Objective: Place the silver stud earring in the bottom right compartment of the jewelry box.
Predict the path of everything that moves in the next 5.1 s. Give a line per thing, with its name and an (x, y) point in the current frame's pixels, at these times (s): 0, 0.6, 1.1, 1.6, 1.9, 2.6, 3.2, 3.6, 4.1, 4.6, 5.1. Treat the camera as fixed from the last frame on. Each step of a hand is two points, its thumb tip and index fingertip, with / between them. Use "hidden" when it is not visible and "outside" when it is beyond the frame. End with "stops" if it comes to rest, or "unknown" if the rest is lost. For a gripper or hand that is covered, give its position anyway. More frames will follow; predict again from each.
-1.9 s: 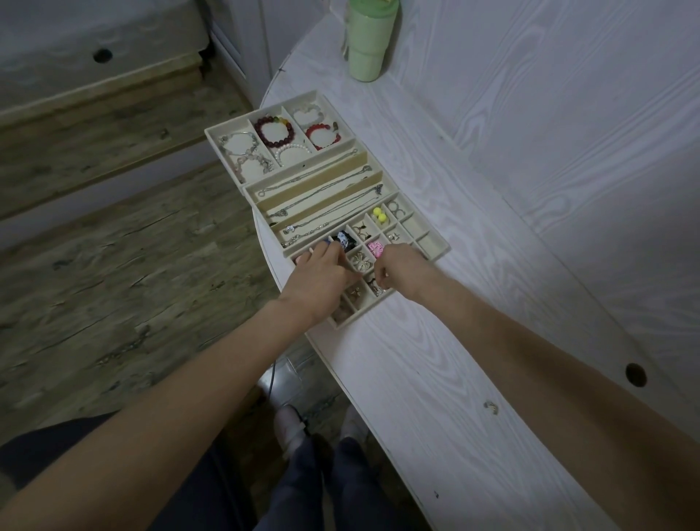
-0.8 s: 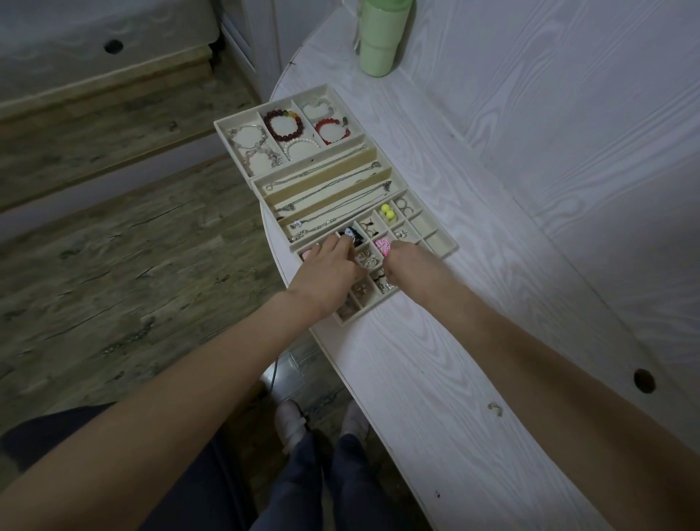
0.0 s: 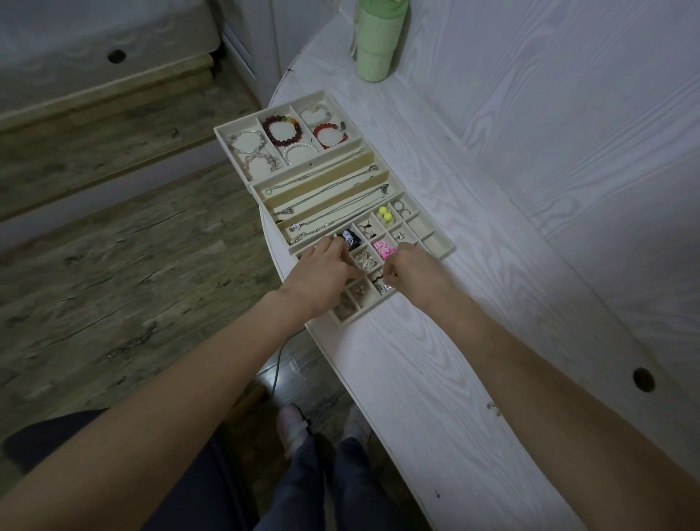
left hand: (337, 281)/(370, 262) (338, 277)/(372, 258) (339, 279)/(368, 258) (327, 270)/(359, 248) (283, 266)/(320, 234) (292, 260)/(323, 229) (304, 241)/(330, 219) (312, 237)/(332, 221) (322, 241)/(333, 221) (323, 241)/(332, 223) (321, 255)/(353, 220)
right hand: (391, 272)/(389, 275) (400, 277)/(393, 284) (400, 272)/(395, 283) (399, 275)/(384, 274) (399, 274)/(384, 275) (408, 262)/(391, 261) (425, 229)/(421, 221) (426, 231)/(410, 231) (433, 231)/(415, 231) (427, 223)/(422, 224) (425, 235)/(423, 230)

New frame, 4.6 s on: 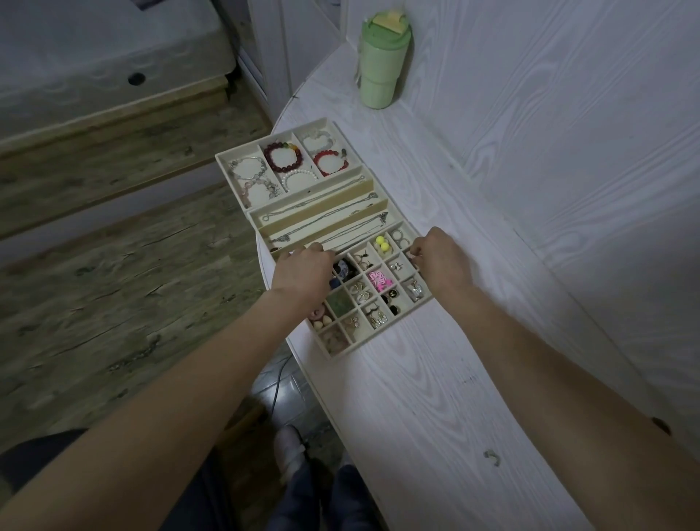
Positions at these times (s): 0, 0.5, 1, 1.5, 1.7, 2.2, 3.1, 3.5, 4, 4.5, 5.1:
small C-shaped silver earring: (492, 458) (492, 458) (492, 458) (506, 452) (513, 433) (433, 284) (415, 256) stops
left hand: (316, 272)/(327, 252) (313, 287)/(347, 251) (459, 406)/(482, 395) (494, 446)/(494, 446) (508, 432)/(507, 436) (429, 290)/(428, 276) (371, 239)/(395, 224) (366, 238)/(395, 227) (368, 237)/(395, 225) (367, 237)/(397, 224) (410, 261)/(435, 252)
right hand: (425, 254)/(421, 254) (421, 268)/(419, 262) (514, 447)/(509, 411) (514, 466)/(499, 457) (508, 432)/(505, 435) (430, 290)/(432, 289) (434, 254)/(425, 257) (431, 257)/(426, 260) (424, 258)/(437, 262) (431, 262)/(428, 259) (470, 277)/(466, 269)

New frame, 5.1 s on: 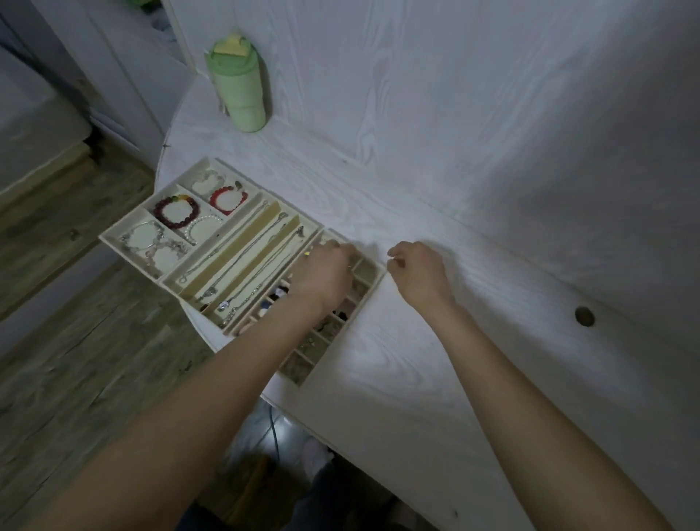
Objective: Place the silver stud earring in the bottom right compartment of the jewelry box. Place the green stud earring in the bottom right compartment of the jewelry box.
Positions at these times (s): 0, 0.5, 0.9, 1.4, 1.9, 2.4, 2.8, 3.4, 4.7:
green bead and white flower earring: outside outside outside outside outside outside (639, 513) (549, 419) hidden
green bead and white flower earring: hidden (554, 497) (554, 497) (554, 497) (550, 505) (570, 489) (532, 456) (480, 392) hidden
small silver pearl stud earring: hidden hidden outside outside outside outside (636, 527) (513, 428) hidden
left hand: (339, 265)/(359, 248) (550, 417)/(562, 391) (563, 529)/(597, 498) outside/(589, 515) outside/(573, 516) outside (583, 487)/(596, 471) (504, 398)/(542, 412) (363, 272)/(368, 281)
right hand: (396, 259)/(391, 252) (621, 463)/(593, 427) outside outside outside outside (627, 513)/outside (550, 424)/(537, 425) (366, 277)/(370, 275)

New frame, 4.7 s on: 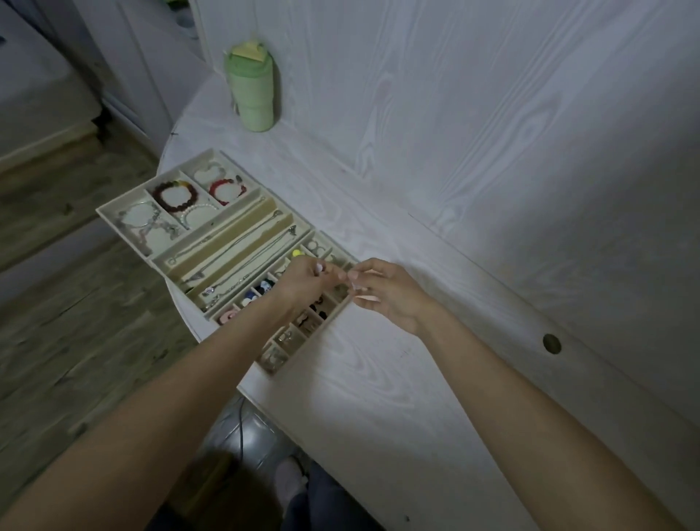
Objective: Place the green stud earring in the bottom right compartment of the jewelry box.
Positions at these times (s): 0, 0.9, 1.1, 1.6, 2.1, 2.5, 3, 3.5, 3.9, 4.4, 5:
green bead and white flower earring: hidden hidden hidden hidden hidden (301, 275) (326, 276) (356, 274) (401, 257) (420, 259) (405, 264)
small silver pearl stud earring: hidden hidden hidden hidden hidden hidden hidden hidden (371, 271) (384, 280) hidden
left hand: (344, 272)/(349, 281) (322, 262)/(325, 261) (321, 265)/(325, 264) (318, 274)/(324, 271) (324, 264)/(330, 269) (312, 259)/(331, 257) (319, 243)/(355, 260) (350, 248)/(384, 264) (371, 255)/(399, 264) (387, 264)/(412, 271) (403, 270)/(400, 282)
right hand: (347, 276)/(350, 275) (342, 276)/(347, 276) (348, 273)/(353, 282) (360, 268)/(351, 275) (373, 275)/(368, 283) (347, 252)/(338, 252) (337, 277)/(327, 262) (362, 268)/(367, 269) (405, 250)/(412, 251) (427, 245)/(412, 241) (401, 263)/(395, 258)

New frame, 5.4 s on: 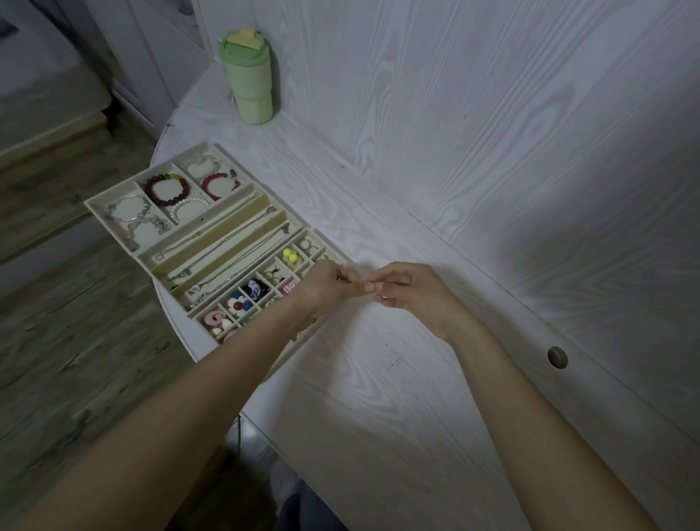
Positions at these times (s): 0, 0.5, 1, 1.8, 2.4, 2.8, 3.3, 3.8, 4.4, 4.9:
green bead and white flower earring: (375, 270) (354, 270) (339, 272) (340, 274) (340, 274) (340, 274) (340, 274) (340, 274) hidden hidden
left hand: (374, 284)/(369, 291) (333, 256)/(334, 258) (325, 261)/(326, 264) (319, 280)/(332, 267) (321, 274)/(340, 258) (322, 276)/(341, 262) (321, 277)/(341, 265) (313, 270)/(328, 258) (279, 229)/(333, 251) (279, 226)/(338, 262)
right hand: (370, 289)/(366, 282) (359, 271)/(355, 272) (349, 269)/(344, 269) (361, 282)/(353, 272) (365, 279)/(363, 283) (356, 272)/(353, 277) (353, 269)/(350, 272) (344, 267)/(343, 268) (315, 263)/(299, 253) (302, 276)/(296, 271)

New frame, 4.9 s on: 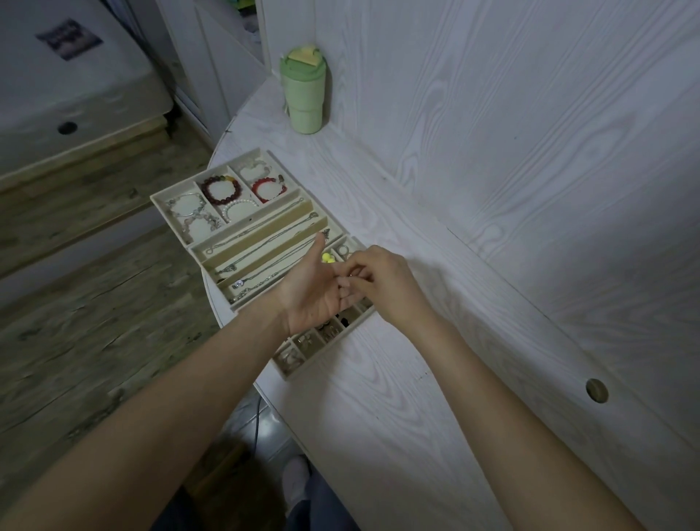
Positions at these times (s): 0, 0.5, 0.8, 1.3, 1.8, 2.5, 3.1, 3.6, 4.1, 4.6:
small silver pearl stud earring: (328, 284) (317, 290) hidden hidden hidden hidden hidden hidden (326, 289) (345, 289)
left hand: (326, 232)/(379, 270) (332, 276)/(353, 276) (339, 282)/(353, 287) (304, 272)/(316, 277) (297, 274)/(306, 266) (296, 279)/(305, 277) (306, 270)/(323, 279) (279, 238)/(336, 257) (291, 234)/(344, 250) (297, 309)/(334, 288)
right hand: (342, 280)/(337, 275) (365, 273)/(357, 264) (354, 287)/(350, 274) (359, 278)/(356, 275) (359, 279)/(349, 287) (361, 280)/(354, 279) (368, 268)/(357, 265) (317, 287)/(311, 282) (331, 292)/(330, 284) (358, 299)/(341, 289)

